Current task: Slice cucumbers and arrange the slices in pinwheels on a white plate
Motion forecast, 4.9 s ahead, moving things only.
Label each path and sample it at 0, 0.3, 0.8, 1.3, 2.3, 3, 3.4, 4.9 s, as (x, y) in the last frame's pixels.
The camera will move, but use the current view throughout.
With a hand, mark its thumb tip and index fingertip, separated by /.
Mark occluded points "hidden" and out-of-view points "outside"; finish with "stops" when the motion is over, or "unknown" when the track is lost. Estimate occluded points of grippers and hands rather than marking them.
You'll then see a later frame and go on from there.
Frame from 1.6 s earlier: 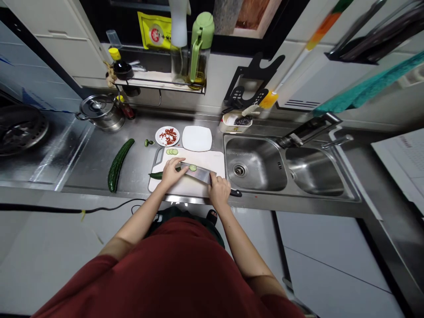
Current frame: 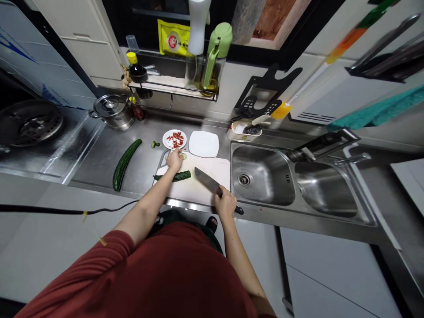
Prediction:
kitchen knife with black handle: (216, 187) (217, 188) (215, 187) (213, 182) (202, 185) (199, 185) stops
left hand: (180, 156)/(182, 153) (182, 156)/(182, 155) (180, 154)/(180, 151) (176, 160)/(177, 157) (184, 174)/(186, 173) stops
right hand: (219, 194)/(220, 186) (219, 194)/(220, 187) (218, 193)/(218, 187) (216, 187)/(215, 184) (204, 189)/(204, 189) (201, 189)/(201, 189) stops

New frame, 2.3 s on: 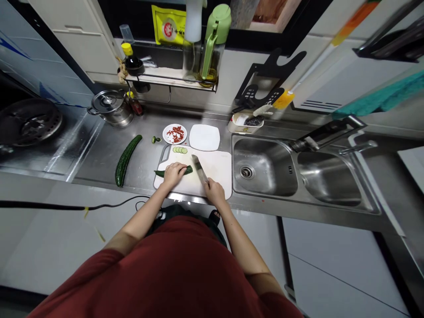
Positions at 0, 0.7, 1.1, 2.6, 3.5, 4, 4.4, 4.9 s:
kitchen knife with black handle: (204, 178) (201, 179) (199, 178) (199, 179) (198, 179) (198, 179) (195, 176) (199, 180)
right hand: (206, 183)/(206, 183) (203, 182)/(203, 183) (202, 182)/(201, 183) (202, 184)/(201, 184) (201, 183)/(200, 183) (201, 183)/(200, 183) (199, 179)/(197, 179) (201, 185)/(200, 185)

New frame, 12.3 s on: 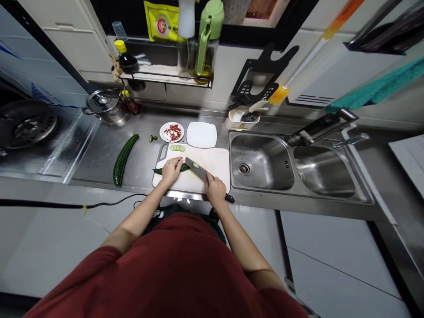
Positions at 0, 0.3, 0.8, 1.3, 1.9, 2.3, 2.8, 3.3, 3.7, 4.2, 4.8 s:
kitchen knife with black handle: (205, 177) (206, 176) (207, 179) (212, 176) (215, 176) (215, 175) (215, 177) (214, 178) (211, 169) (205, 162) (197, 172)
thin cucumber slice: (196, 165) (195, 163) (195, 167) (190, 157) (185, 149) stops
left hand: (181, 162)/(183, 158) (187, 163)/(186, 156) (195, 167)/(195, 163) (188, 157)/(188, 155) (182, 149)/(183, 146) (182, 149)/(183, 147) (182, 148)/(184, 149) (180, 147)/(181, 146) (178, 159)/(179, 157) (180, 164)/(181, 163) (187, 166)/(188, 164)
right hand: (208, 182)/(208, 174) (208, 183)/(210, 171) (210, 184)/(210, 172) (216, 184)/(218, 174) (217, 184)/(219, 174) (217, 182)/(219, 174) (217, 183)/(218, 175) (216, 184)/(218, 175) (214, 178)/(214, 170) (206, 170)/(205, 168) (199, 175)/(199, 176)

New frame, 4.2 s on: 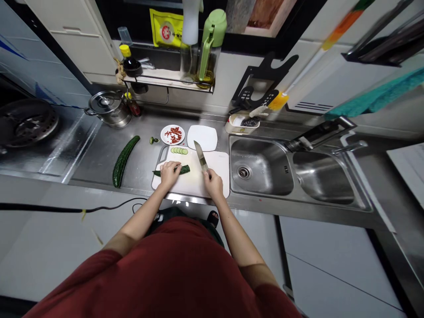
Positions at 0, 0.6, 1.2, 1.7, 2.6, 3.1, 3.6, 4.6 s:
kitchen knife with black handle: (205, 165) (196, 175) (196, 177) (199, 185) stops
right hand: (206, 173)/(205, 171) (198, 178)/(198, 179) (198, 181)/(198, 181) (203, 190)/(201, 190) (200, 186)/(199, 186) stops

